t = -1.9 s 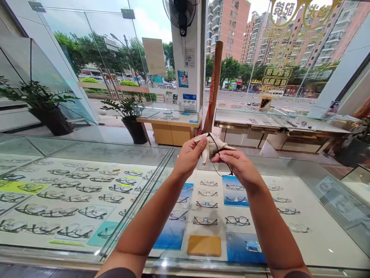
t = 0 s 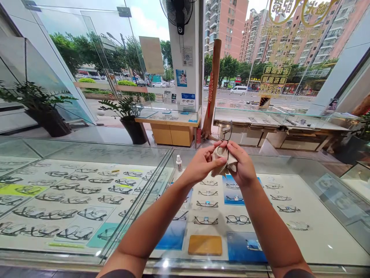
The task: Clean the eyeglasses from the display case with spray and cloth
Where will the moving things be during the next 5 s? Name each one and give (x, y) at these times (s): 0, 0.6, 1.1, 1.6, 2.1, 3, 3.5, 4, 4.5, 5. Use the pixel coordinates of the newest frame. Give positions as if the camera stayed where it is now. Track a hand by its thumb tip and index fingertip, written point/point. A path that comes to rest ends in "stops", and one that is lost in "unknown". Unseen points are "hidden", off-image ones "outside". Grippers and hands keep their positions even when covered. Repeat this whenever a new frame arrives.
thin black-framed eyeglasses: (225, 145) (224, 143) (228, 145) (224, 144) (237, 143) (225, 152) (224, 159) (218, 143) (219, 140) (219, 140)
beige cleaning cloth: (222, 160) (219, 162) (220, 160) (219, 160) (196, 143) (194, 151) (196, 154) (183, 148) (188, 147) (190, 146)
left hand: (227, 160)/(228, 147) (221, 149)/(224, 151) (225, 162)/(229, 156) (218, 145)/(225, 150) (195, 139)/(190, 136) (216, 160)/(209, 133) (219, 169)/(213, 139) (212, 150)/(193, 128) (212, 145)/(195, 131) (212, 144)/(198, 132)
right hand: (227, 144)/(223, 148) (222, 148)/(215, 148) (228, 144)/(225, 148) (226, 146)/(220, 146) (241, 141)/(237, 147) (231, 154)/(227, 163) (229, 160)/(227, 172) (238, 152)/(236, 139) (232, 150)/(238, 135) (232, 149)/(238, 135)

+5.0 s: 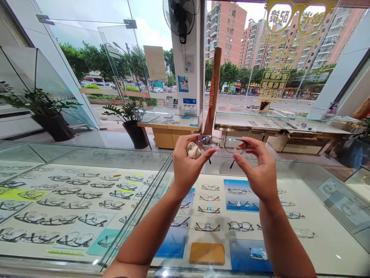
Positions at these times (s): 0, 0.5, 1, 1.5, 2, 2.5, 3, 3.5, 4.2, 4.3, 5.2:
beige cleaning cloth: (193, 151) (193, 151) (193, 152) (192, 153) (190, 153) (192, 153) (193, 152) (190, 155) (186, 158) (187, 156) (198, 153)
left hand: (215, 149)/(201, 137) (215, 150)/(200, 137) (216, 152)/(199, 141) (216, 152)/(199, 140) (216, 152)/(197, 139) (216, 155)/(195, 137) (216, 152)/(198, 135) (214, 152)/(193, 134) (213, 154)/(189, 137) (212, 153)/(190, 135) (221, 154)/(206, 137)
right hand: (234, 154)/(241, 140) (235, 155)/(241, 140) (237, 155)/(242, 141) (237, 155)/(241, 139) (235, 153)/(241, 140) (236, 155)/(244, 140) (237, 154)/(247, 138) (236, 154)/(247, 136) (241, 154)/(245, 136) (244, 153)/(247, 137) (256, 146)/(249, 144)

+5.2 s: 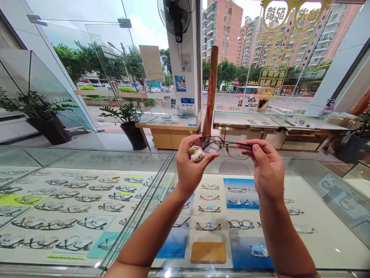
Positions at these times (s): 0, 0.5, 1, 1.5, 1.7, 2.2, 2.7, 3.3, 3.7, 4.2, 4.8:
thin black-framed eyeglasses: (225, 147) (225, 153) (224, 160) (232, 154) (230, 155) (219, 151) (195, 171) (186, 178) (193, 175) (191, 174) (188, 184)
beige cleaning cloth: (196, 154) (200, 157) (200, 162) (190, 158) (203, 165) (209, 167) (179, 180) (171, 197) (184, 195) hidden hidden
left hand: (219, 153)/(203, 137) (220, 160)/(209, 139) (224, 171)/(214, 144) (215, 157)/(203, 141) (218, 159)/(215, 163) (224, 161)/(224, 158) (198, 179)/(194, 181) (174, 200)/(176, 199) (184, 193)/(184, 196) (184, 178)/(186, 177) (184, 185)/(185, 183)
right hand: (253, 145)/(246, 143) (241, 152)/(238, 148) (230, 160)/(229, 163) (235, 154)/(233, 155) (235, 153)/(232, 154) (226, 157)/(223, 158) (199, 186)/(195, 183) (219, 191)/(219, 195) (216, 193)/(217, 198) stops

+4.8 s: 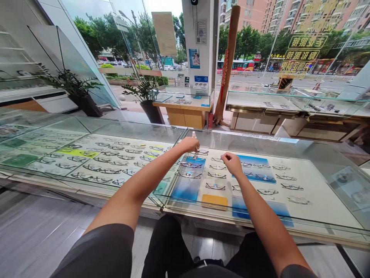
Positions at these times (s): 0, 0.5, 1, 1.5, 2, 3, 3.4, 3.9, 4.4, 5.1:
beige cleaning cloth: hidden (210, 167) (240, 171) (260, 171) stops
dark-framed eyeglasses with tag: (191, 164) (191, 164) (191, 164) (191, 164) (191, 164) (191, 164) (191, 164) (186, 171) (186, 172) (187, 223)
white display case drawer with wooden edge: hidden hidden hidden (215, 221) (214, 228) (212, 242) stops
left hand: (196, 152)/(196, 150) (213, 157)/(214, 153) (210, 184)/(209, 179) (194, 214)/(193, 220) unknown
right hand: (222, 156)/(223, 161) (218, 161)/(215, 163) (245, 168)/(241, 169) (251, 188)/(258, 179) (253, 200)/(257, 190) (254, 263)/(251, 239) (206, 201)/(207, 196) (188, 176)/(190, 173) (190, 174)/(191, 175) (196, 221)/(196, 222)

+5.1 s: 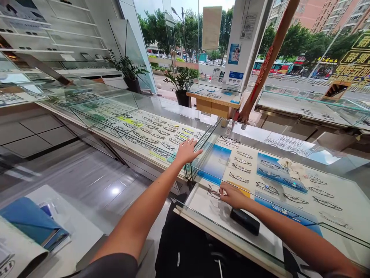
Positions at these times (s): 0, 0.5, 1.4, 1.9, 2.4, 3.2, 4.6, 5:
thin black-framed eyeglasses: (229, 142) (229, 142) (229, 142) (229, 142) (229, 142) (225, 141) (222, 160) (217, 153)
dark-framed eyeglasses with tag: (216, 193) (212, 169) (210, 169) (211, 166) stops
right hand: (223, 195)/(223, 195) (215, 172)/(215, 173) (212, 171)/(212, 172) (213, 168)/(212, 168) (210, 194)/(212, 198) (230, 145)/(230, 147) (224, 163)/(224, 166) (218, 154)/(218, 157)

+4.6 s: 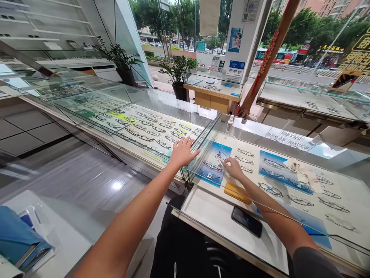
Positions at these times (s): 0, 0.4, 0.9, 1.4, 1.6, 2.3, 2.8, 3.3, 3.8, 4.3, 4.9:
thin black-framed eyeglasses: (221, 160) (216, 152) (215, 152) (214, 153) (214, 153) (214, 152) (213, 152) (214, 151) (214, 150) (218, 149) (218, 149)
right hand: (223, 164)/(223, 166) (217, 153)/(217, 155) (217, 153)/(216, 154) (215, 153)/(216, 155) (215, 153)/(215, 156) (214, 151)/(216, 154) (214, 150)/(217, 153) (215, 154)/(215, 156) (215, 156)/(215, 157) (209, 155)/(209, 156) (199, 192)/(199, 193)

